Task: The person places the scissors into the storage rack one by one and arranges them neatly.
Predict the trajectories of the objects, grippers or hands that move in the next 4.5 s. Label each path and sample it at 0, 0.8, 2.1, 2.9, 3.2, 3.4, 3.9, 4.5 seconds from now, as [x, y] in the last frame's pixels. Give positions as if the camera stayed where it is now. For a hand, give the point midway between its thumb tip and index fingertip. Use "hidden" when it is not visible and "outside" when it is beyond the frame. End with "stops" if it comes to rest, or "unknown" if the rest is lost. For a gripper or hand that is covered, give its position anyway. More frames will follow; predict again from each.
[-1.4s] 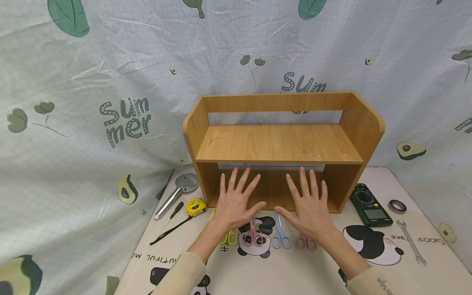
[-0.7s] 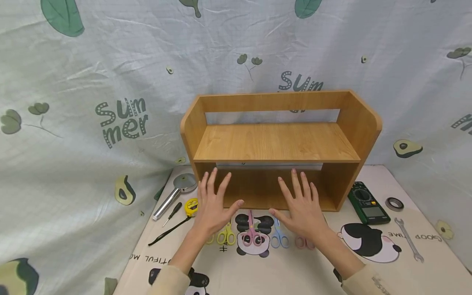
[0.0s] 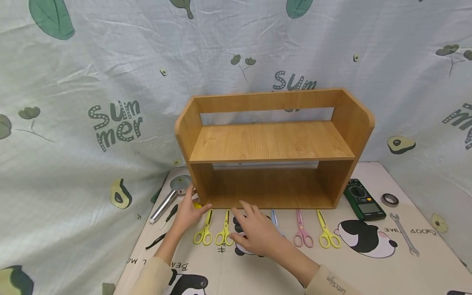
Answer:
yellow scissors: [205, 231] [205, 228] [207, 226] [205, 226] [205, 227] [206, 228] [209, 232] [212, 224]
right hand: [227, 222] [199, 238] [195, 234] [193, 234] [193, 235] [193, 238] [199, 249] [206, 243]

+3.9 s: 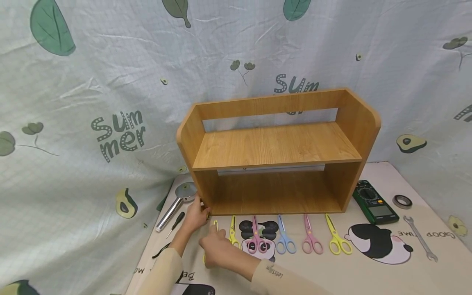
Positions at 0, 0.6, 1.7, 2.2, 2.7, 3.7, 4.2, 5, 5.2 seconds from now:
yellow scissors: [214, 239] [216, 232] [208, 160] [209, 154] stops
right hand: [205, 257] [210, 251] [202, 166] [200, 156] [202, 157] [203, 160] [203, 161] [208, 174] [216, 201]

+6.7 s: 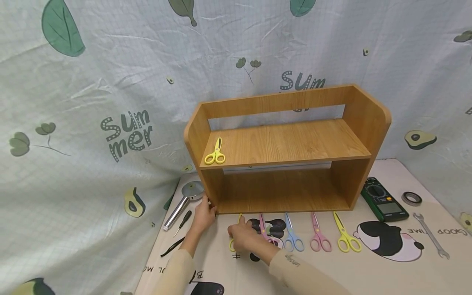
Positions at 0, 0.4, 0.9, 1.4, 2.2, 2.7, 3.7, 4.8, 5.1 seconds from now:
yellow scissors: [240, 235] [239, 235] [239, 236] [240, 236] [240, 237] [239, 241] [237, 226] [239, 157] [239, 149]
right hand: [232, 244] [232, 245] [233, 246] [233, 246] [235, 247] [235, 252] [233, 243] [232, 165] [232, 157]

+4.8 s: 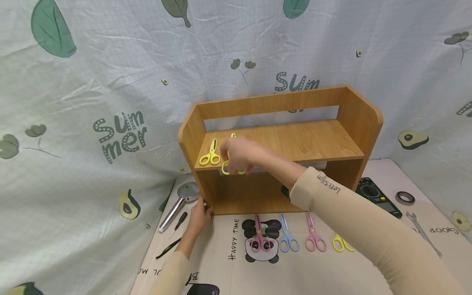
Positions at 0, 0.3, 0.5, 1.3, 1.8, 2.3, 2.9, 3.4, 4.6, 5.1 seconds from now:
right hand: [227, 166] [226, 158] [228, 155] [231, 155] [231, 155] [231, 156] [226, 146] [226, 190] [251, 245] [253, 245]

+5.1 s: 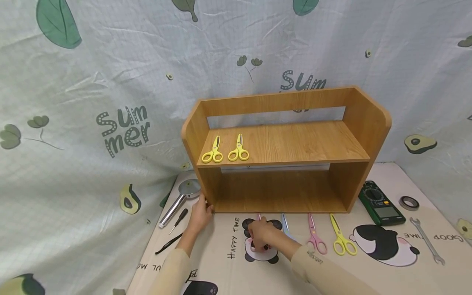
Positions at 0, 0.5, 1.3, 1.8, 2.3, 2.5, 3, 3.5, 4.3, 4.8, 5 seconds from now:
pink scissors: [260, 234] [260, 234] [260, 235] [257, 234] [254, 226] [254, 221] [257, 208] [259, 164] [263, 143] [265, 148] [264, 147]
right hand: [253, 245] [254, 245] [256, 246] [253, 245] [248, 242] [247, 239] [252, 222] [254, 176] [254, 149] [258, 152] [258, 152]

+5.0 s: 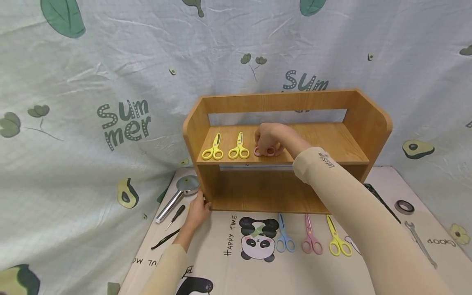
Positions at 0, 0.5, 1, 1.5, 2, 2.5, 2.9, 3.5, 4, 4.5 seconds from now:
right hand: [259, 151] [259, 151] [256, 151] [264, 212] [276, 243] [277, 246] stops

